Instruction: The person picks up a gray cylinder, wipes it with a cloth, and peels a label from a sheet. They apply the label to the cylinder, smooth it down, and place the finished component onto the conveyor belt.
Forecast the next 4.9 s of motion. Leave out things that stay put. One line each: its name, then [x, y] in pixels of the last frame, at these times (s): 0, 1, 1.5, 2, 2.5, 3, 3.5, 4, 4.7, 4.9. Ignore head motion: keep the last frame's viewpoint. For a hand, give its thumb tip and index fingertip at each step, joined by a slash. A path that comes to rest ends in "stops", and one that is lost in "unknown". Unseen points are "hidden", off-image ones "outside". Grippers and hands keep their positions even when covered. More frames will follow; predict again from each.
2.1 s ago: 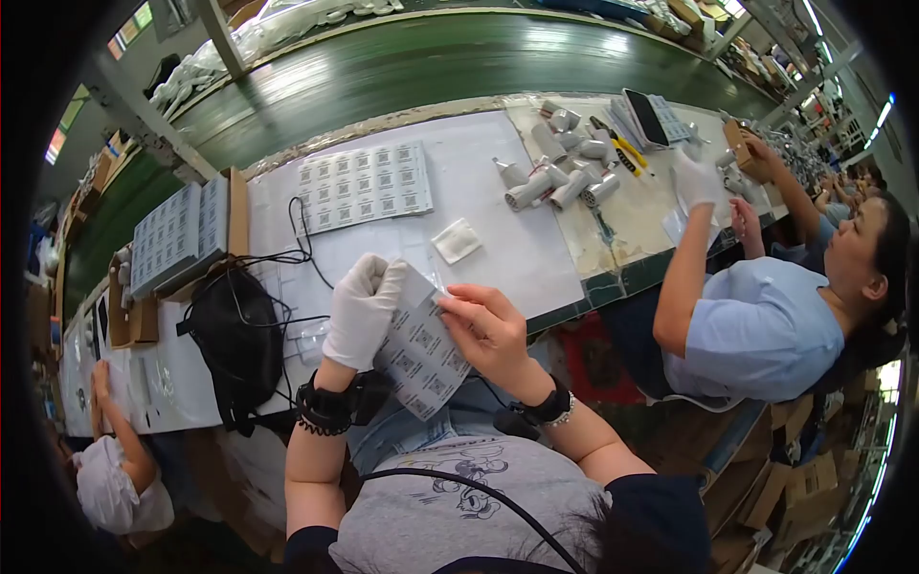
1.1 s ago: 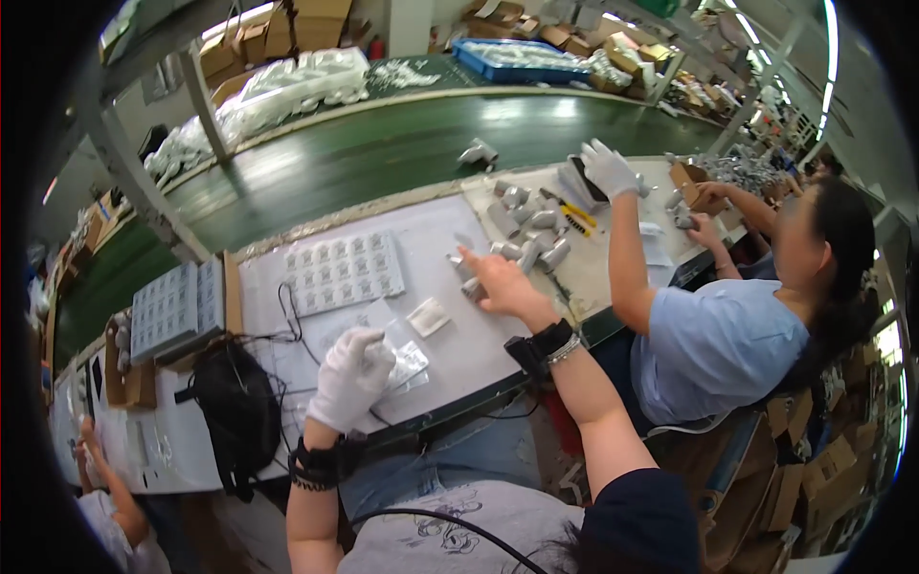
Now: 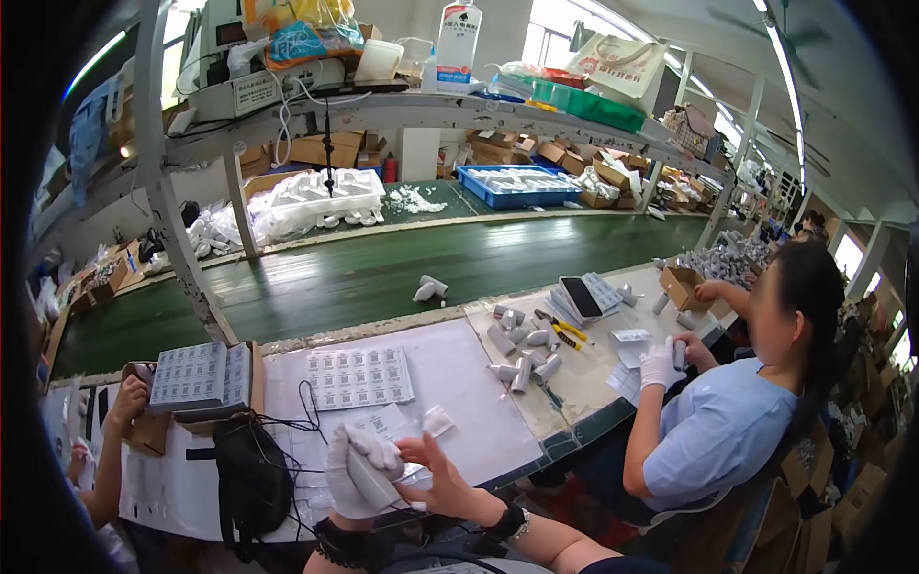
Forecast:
gray cylindrical component: [368, 476] [385, 482] [392, 485] [425, 478] [426, 476] [363, 468] [391, 475] stops
small QR code label: [432, 423] hidden hidden hidden hidden [445, 421] [458, 454] [423, 478] [403, 480] [402, 480]
left hand: [332, 428]/[361, 449] [456, 502]/[425, 507] [433, 499]/[411, 469] [438, 513]/[413, 450] [422, 490]/[406, 454] [378, 464]/[364, 442] [408, 478]/[399, 449] [390, 463]/[408, 453] [370, 451]/[408, 456] [371, 453]/[407, 456]
right hand: [394, 487]/[427, 425] [391, 494]/[406, 413] [393, 511]/[416, 423] [401, 499]/[429, 414] [392, 487]/[439, 421] [444, 455]/[446, 432] [471, 453]/[473, 447] [432, 463]/[427, 435] [412, 467]/[421, 438] [413, 468]/[424, 439]

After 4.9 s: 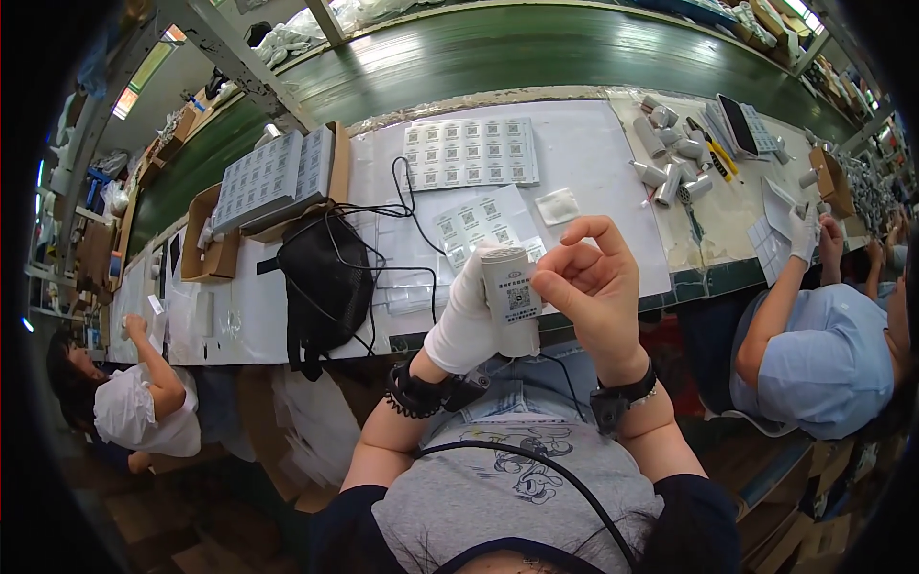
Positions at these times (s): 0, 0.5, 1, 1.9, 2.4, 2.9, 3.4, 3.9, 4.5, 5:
gray cylindrical component: [510, 301] [510, 301] [508, 299] [496, 270] [489, 266] [522, 284] [544, 287] [544, 294] [489, 317] [483, 333]
small QR code label: [517, 297] [517, 296] [515, 293] [500, 258] hidden hidden hidden hidden [481, 310] [469, 327]
left hand: [477, 249]/[523, 258] [523, 287]/[515, 254] [476, 254]/[521, 256] [503, 267]/[485, 234] [479, 279]/[467, 247] [509, 309]/[489, 258] [517, 347]/[510, 274] [526, 347]/[519, 272] [468, 260]/[502, 270] [436, 276]/[509, 295]
right hand: [536, 281]/[559, 239] [534, 276]/[568, 240] [533, 274]/[562, 241] [495, 332]/[499, 217] [470, 346]/[475, 240] [523, 354]/[511, 220] [572, 369]/[533, 209] [557, 378]/[553, 199] [488, 357]/[475, 271] [492, 380]/[483, 256]

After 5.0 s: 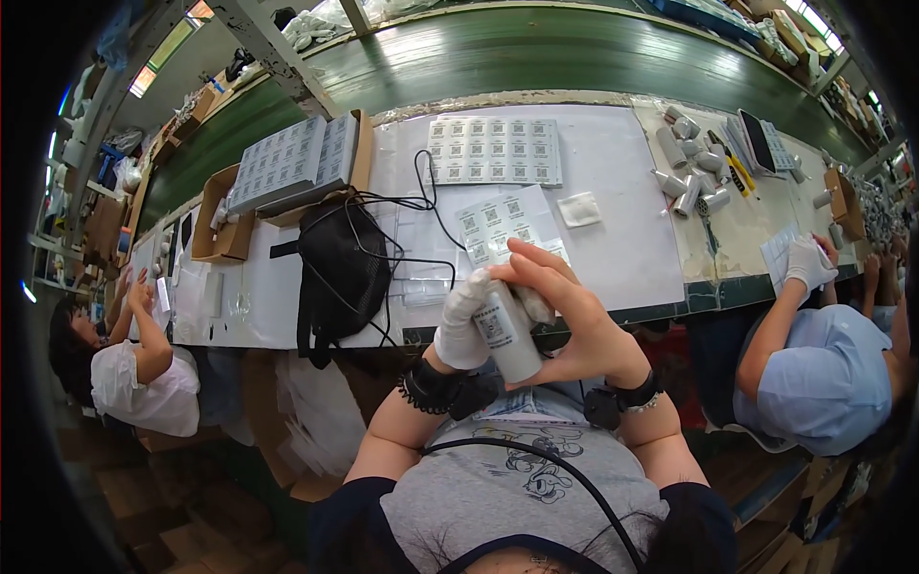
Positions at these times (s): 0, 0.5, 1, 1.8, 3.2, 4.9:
gray cylindrical component: [505, 330] [530, 314] [525, 322] [543, 296] hidden [264, 288]
gray cylindrical component: [671, 184] [671, 184] [671, 184] [671, 184] hidden [500, 297]
small QR code label: [492, 323] [502, 311] [513, 300] [529, 284] hidden hidden
left hand: [463, 270]/[533, 294] [485, 261]/[533, 251] [532, 277]/[536, 251] [496, 253]/[555, 254] [242, 249]/[252, 253] [476, 251]/[491, 262]
right hand: [510, 377]/[515, 253] [523, 349]/[529, 249] [519, 338]/[508, 261] [515, 351]/[558, 216] [610, 276]/[631, 215] [530, 355]/[517, 279]

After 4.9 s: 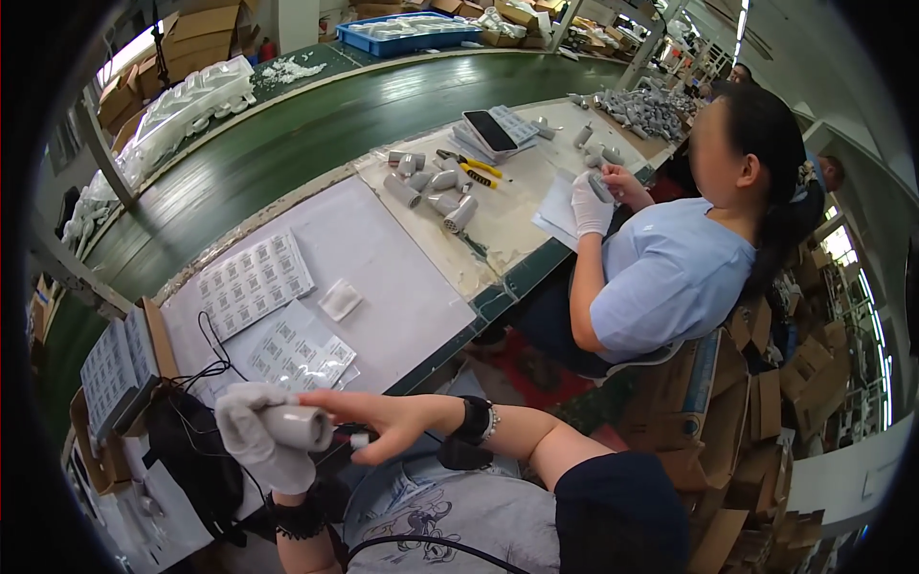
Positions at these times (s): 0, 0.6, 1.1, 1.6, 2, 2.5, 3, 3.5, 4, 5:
gray cylindrical component: [297, 426] [328, 411] [344, 409] [331, 394] [319, 415] [339, 443] [401, 349] [369, 376] [351, 392] [323, 400]
left hand: [250, 404]/[272, 403] [345, 394]/[325, 403] [363, 419]/[347, 389] [357, 398]/[321, 381] [354, 397]/[318, 408] [358, 427]/[328, 444] [331, 384]/[319, 370] [374, 421]/[335, 377] [359, 405]/[337, 368] [348, 397]/[320, 385]
right hand: [346, 459]/[300, 405] [332, 450]/[316, 430] [344, 447]/[325, 423] [339, 431]/[320, 410] [343, 438]/[322, 415] [366, 457]/[347, 443] [362, 379]/[359, 364] [355, 373]/[353, 345] [359, 373]/[338, 357] [359, 414]/[317, 383]

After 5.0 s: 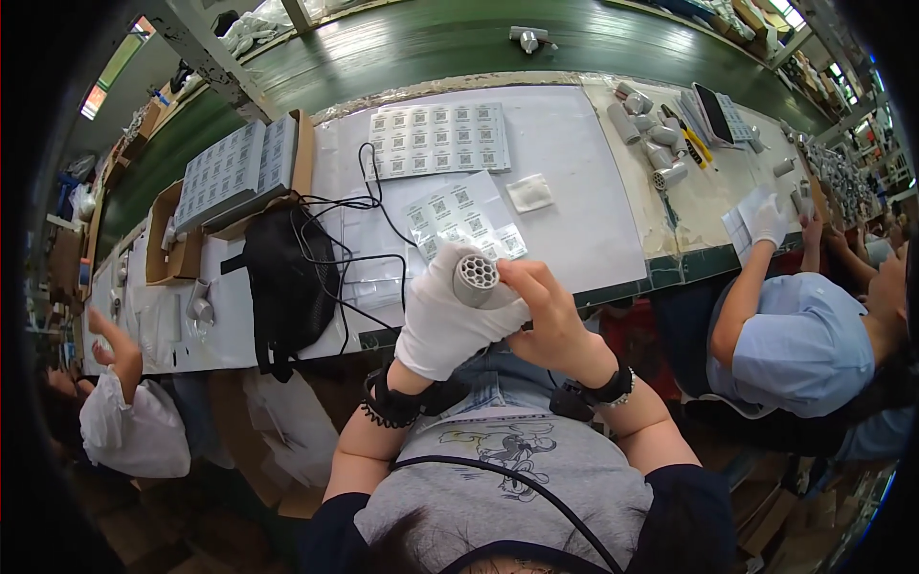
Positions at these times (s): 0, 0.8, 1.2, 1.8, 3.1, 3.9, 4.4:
gray cylindrical component: [480, 280] [454, 295] [488, 283] [502, 297] [518, 288] [493, 290] [493, 290]
left hand: [515, 290]/[491, 264] [422, 267]/[464, 277] [499, 296]/[474, 227] [493, 359]/[495, 269] [514, 294]/[504, 267] [512, 304]/[500, 267] [501, 300]/[488, 260]
right hand: [507, 311]/[502, 261] [526, 354]/[529, 246] [480, 321]/[486, 255] [546, 303]/[515, 262] [495, 303]/[505, 271] [540, 253]/[547, 188] [517, 251]/[520, 211]

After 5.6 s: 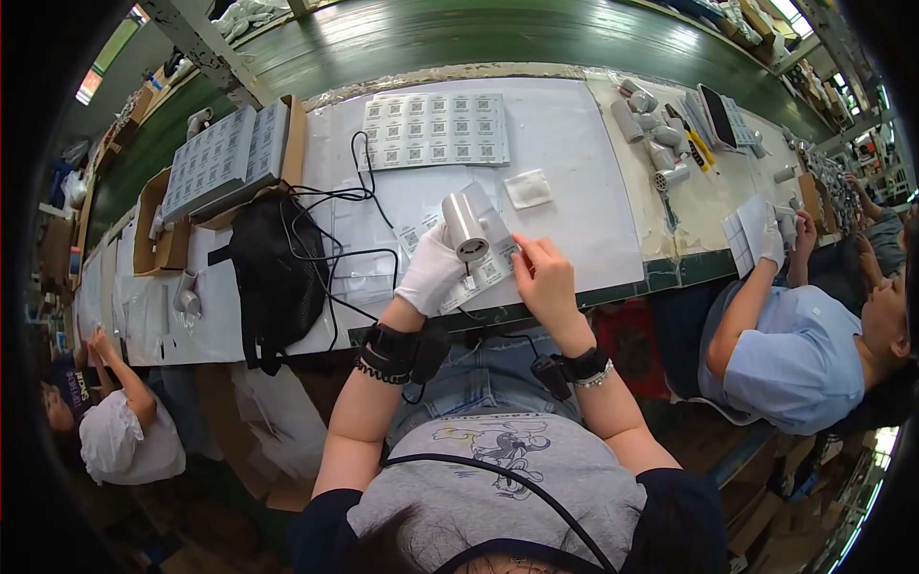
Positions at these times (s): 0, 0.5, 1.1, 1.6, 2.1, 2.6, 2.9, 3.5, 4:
partly used QR label sheet: [459, 258] [460, 257] [453, 229] stops
gray cylindrical component: [465, 227] [466, 228] [473, 251] [485, 307] [487, 311] [488, 312] [485, 305] [478, 292] [457, 272]
small QR code label: [504, 245] [503, 248] [564, 277] [508, 310] [497, 314] [499, 314] [499, 311] [481, 284] [452, 261]
left hand: [486, 253]/[482, 227] [486, 250]/[483, 223] [492, 266]/[487, 238] [504, 307]/[498, 273] [505, 308]/[494, 280] [508, 311]/[495, 281] unknown
right hand: [516, 257]/[515, 236] [517, 254]/[516, 244] [572, 267]/[578, 260] [523, 293]/[536, 255] [510, 298]/[545, 257] [514, 297]/[550, 253] [512, 295]/[547, 255] [530, 298]/[532, 241] [459, 338]/[471, 221]

